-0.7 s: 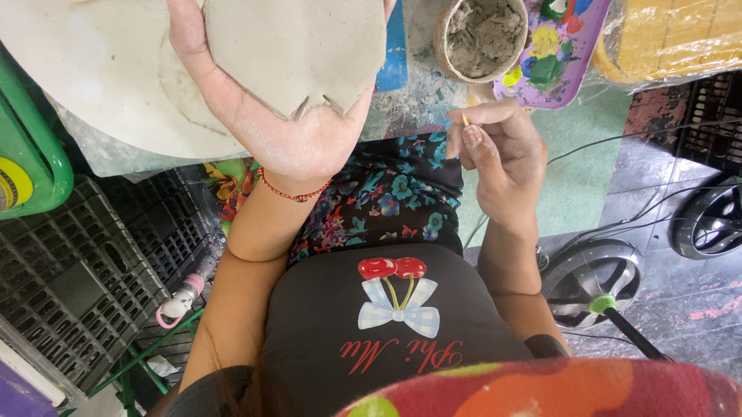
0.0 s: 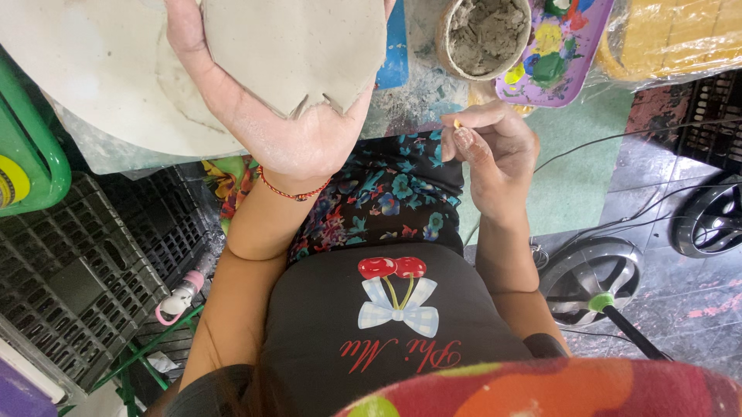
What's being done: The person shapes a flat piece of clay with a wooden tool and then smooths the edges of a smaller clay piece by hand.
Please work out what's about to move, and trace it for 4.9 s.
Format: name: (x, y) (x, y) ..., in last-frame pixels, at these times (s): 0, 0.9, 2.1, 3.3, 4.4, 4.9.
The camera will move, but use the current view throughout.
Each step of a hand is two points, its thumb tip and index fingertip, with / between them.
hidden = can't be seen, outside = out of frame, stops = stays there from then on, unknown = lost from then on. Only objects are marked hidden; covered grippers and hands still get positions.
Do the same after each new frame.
flat gray clay slab: (296, 41) (294, 41) (299, 62) (309, 66) (327, 65) (297, 72)
thin wooden sculpting tool: (457, 124) (456, 142) (438, 147) (444, 178) (400, 201) (405, 204)
left hand: (199, 35)/outside (338, 70)/(222, 17) (264, 70)/outside (196, 51)/outside (227, 55)/outside (190, 60)/outside
right hand: (462, 130)/(457, 123) (458, 139)/(458, 138) (427, 135)/(422, 132) (394, 194)/(410, 165) (341, 161)/(363, 158) (348, 171)/(376, 177)

